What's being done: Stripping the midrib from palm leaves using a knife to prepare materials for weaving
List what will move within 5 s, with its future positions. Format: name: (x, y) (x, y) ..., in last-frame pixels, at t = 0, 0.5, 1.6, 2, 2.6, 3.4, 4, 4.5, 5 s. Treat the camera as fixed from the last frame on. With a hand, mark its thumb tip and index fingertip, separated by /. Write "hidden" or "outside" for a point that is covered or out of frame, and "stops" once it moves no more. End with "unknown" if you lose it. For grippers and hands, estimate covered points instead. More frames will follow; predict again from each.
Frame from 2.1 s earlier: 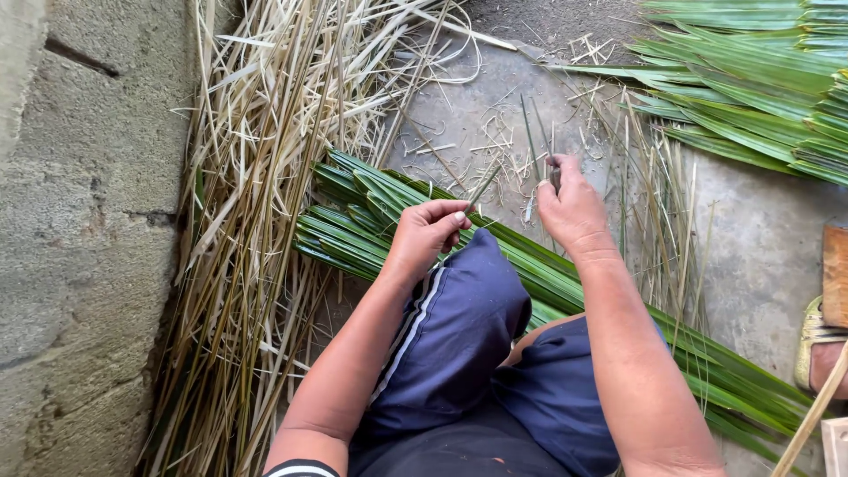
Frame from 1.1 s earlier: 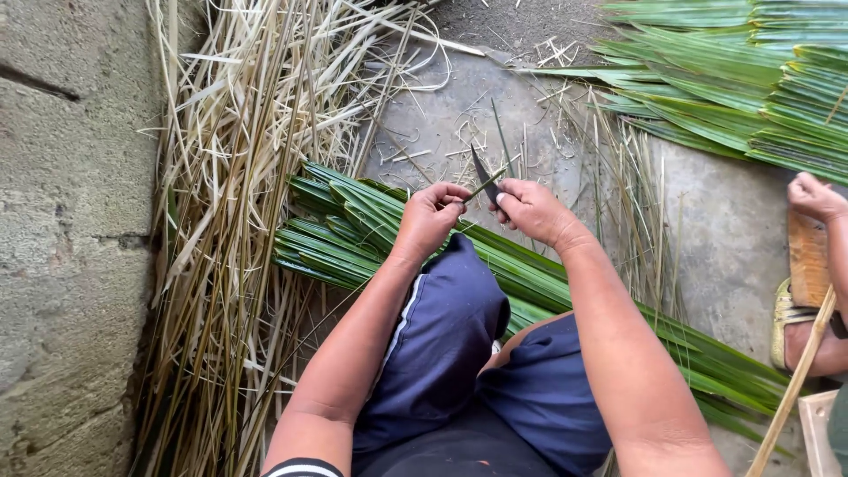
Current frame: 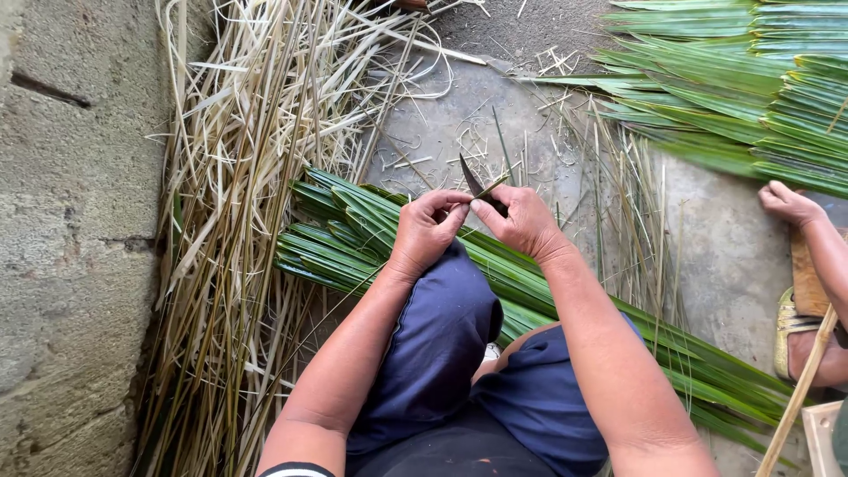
small knife: (474, 183) (469, 183) (455, 189) (453, 192) (454, 194) (445, 197) (602, 258) (553, 303) (553, 303)
thin palm midrib strip: (474, 197) (468, 203) (462, 207) (461, 210) (460, 211) (452, 211) (438, 200) (440, 197) (472, 204)
left hand: (465, 210)/(473, 199) (457, 214)/(464, 208) (455, 211)/(460, 211) (454, 213)/(457, 213) (453, 213)/(456, 213) (447, 214)/(452, 212) (431, 211)/(437, 197) (432, 208)/(442, 195) (459, 221)/(468, 201)
right hand: (477, 204)/(481, 207) (469, 206)/(480, 215) (459, 213)/(474, 217) (456, 215)/(475, 221) (458, 218)/(471, 218) (450, 216)/(470, 224) (597, 281)/(602, 267) (578, 294)/(585, 286) (523, 202)/(518, 183)

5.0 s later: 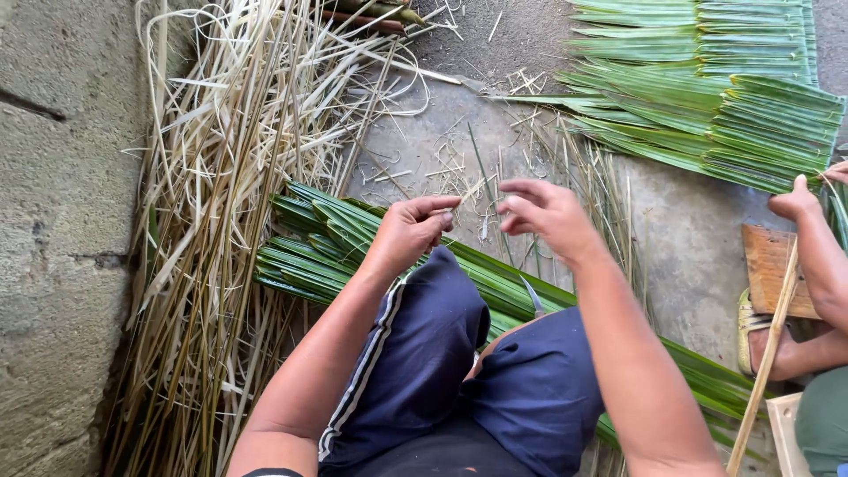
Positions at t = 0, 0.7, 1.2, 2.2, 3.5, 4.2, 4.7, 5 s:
thin palm midrib strip: (460, 203) (472, 192) (462, 185) (457, 190) (461, 199) (455, 202) (457, 204) (456, 209)
left hand: (448, 219)/(456, 200) (460, 199)/(471, 183) (448, 186)/(457, 171) (457, 126)/(446, 183) (443, 138)/(448, 182) (427, 142)/(435, 179) (436, 147)/(441, 181) (433, 140)/(439, 180)
right hand: (509, 200)/(504, 183) (492, 181)/(492, 175) (472, 192)/(474, 186) (471, 197)/(474, 192) (476, 199)/(488, 203) (470, 202)/(475, 183) (476, 193)/(473, 179) (455, 226)/(456, 211)

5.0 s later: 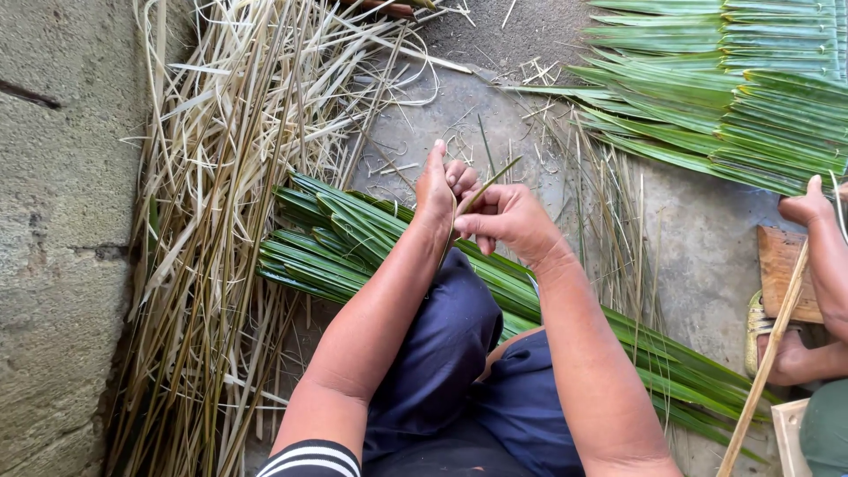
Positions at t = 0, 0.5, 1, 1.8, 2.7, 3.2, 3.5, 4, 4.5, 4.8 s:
thin palm midrib strip: (460, 209) (471, 202) (458, 207) (463, 198) (474, 197) (456, 233) (466, 221) (468, 208) (478, 212) (472, 206)
left hand: (436, 138)/(443, 179) (465, 149)/(494, 186) (448, 139)/(457, 168) (455, 144)/(461, 175) (467, 150)/(470, 176) (438, 141)/(444, 160) (471, 140)/(483, 169) (454, 142)/(459, 164) (474, 147)/(483, 177) (468, 150)/(473, 175)
right hand: (458, 227)/(460, 212) (469, 213)/(473, 201) (447, 220)/(452, 209) (457, 209)/(463, 200) (468, 207)/(474, 199) (445, 248)/(449, 237) (460, 230)/(464, 222) (463, 223)/(469, 213) (471, 225)/(477, 219) (464, 219)/(471, 211)

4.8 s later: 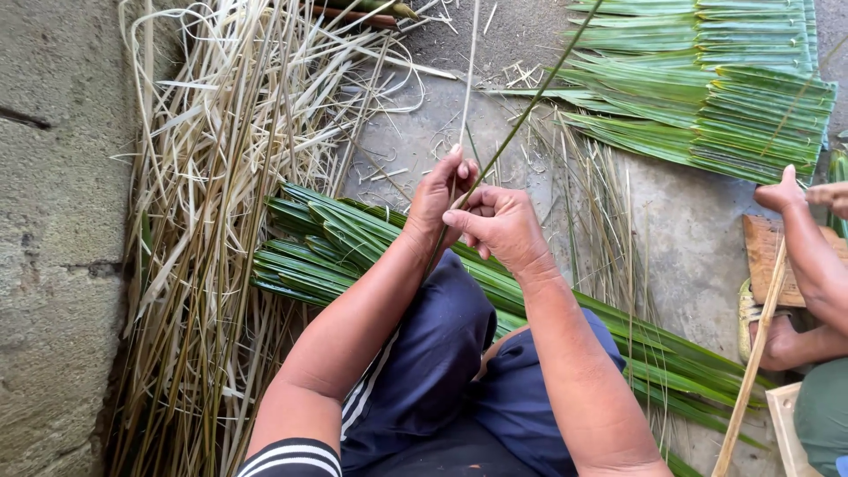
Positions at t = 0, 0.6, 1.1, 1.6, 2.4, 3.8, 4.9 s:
thin palm midrib strip: (457, 204) (450, 218) (450, 198) (435, 225) (441, 225) (445, 218) (431, 241)
left hand: (451, 149)/(457, 173) (441, 136)/(459, 166) (423, 147)/(432, 173) (407, 122)/(430, 153) (423, 124)/(444, 154) (426, 155)/(436, 180) (402, 134)/(417, 159)
right hand: (449, 216)/(456, 209) (436, 229)/(444, 225) (442, 206)/(447, 204) (426, 238)/(430, 232) (430, 238)/(435, 232) (432, 240)/(438, 236) (423, 257)/(426, 248)

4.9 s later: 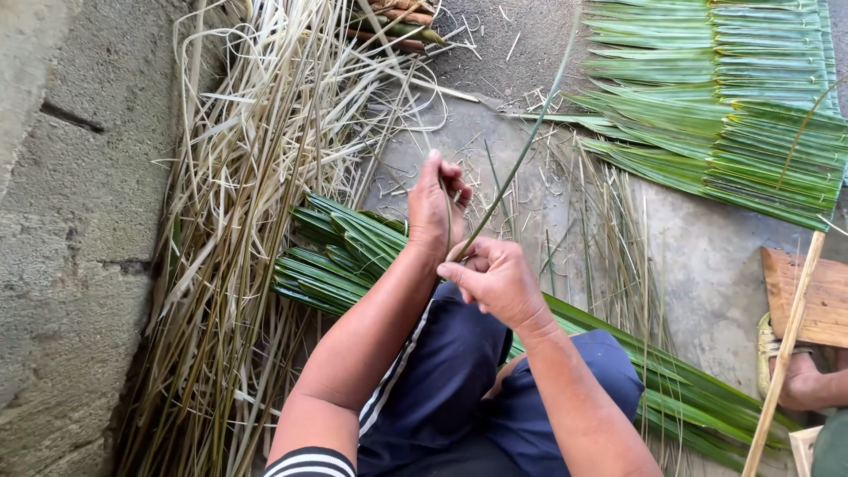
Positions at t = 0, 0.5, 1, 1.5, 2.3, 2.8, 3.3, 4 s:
thin palm midrib strip: (454, 256) (469, 217) (445, 253) (460, 226) (476, 215) (472, 234) (470, 223) (482, 202)
left hand: (432, 151)/(445, 176) (445, 164)/(461, 188) (417, 155)/(432, 173) (443, 157)/(456, 175) (466, 168)/(476, 191) (460, 153)/(484, 180) (457, 150)/(467, 176) (471, 156)/(480, 170)
right hand: (446, 271)/(450, 263) (463, 225)/(468, 224) (439, 266)/(443, 261) (453, 238)/(461, 233) (469, 222)/(478, 221) (462, 244)/(467, 241) (465, 233)/(470, 230) (477, 211)/(484, 208)

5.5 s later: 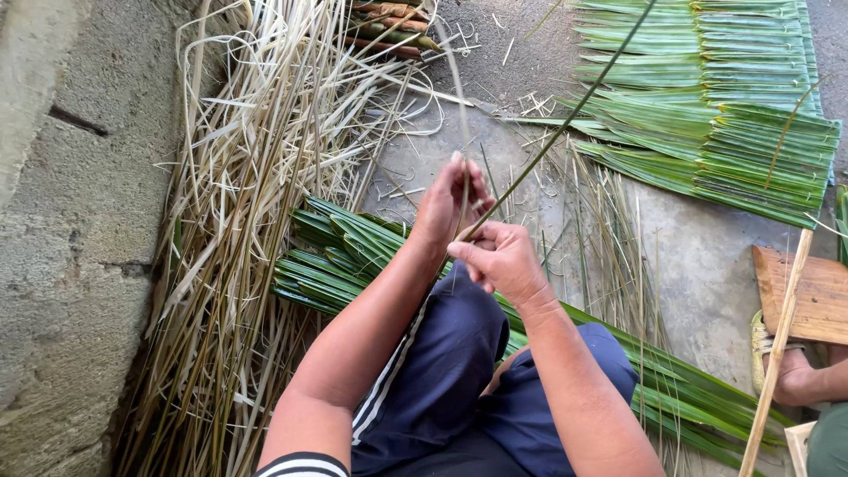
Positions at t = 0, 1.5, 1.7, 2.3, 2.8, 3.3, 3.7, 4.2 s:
thin palm midrib strip: (462, 236) (457, 236) (455, 245) (457, 237) (446, 213) (451, 216) (450, 209) (449, 208)
left hand: (454, 155)/(475, 175) (438, 169)/(446, 182) (426, 165)/(435, 176) (445, 180)/(454, 199) (456, 140)/(464, 175) (439, 162)/(448, 186) (437, 162)/(455, 191) (439, 164)/(448, 182)
right hand: (455, 247)/(458, 244) (450, 251)/(459, 240) (450, 261)/(457, 248) (449, 252)/(457, 246) (437, 225)/(445, 217) (445, 229)/(451, 221) (444, 215)/(447, 210) (444, 223)/(449, 211)

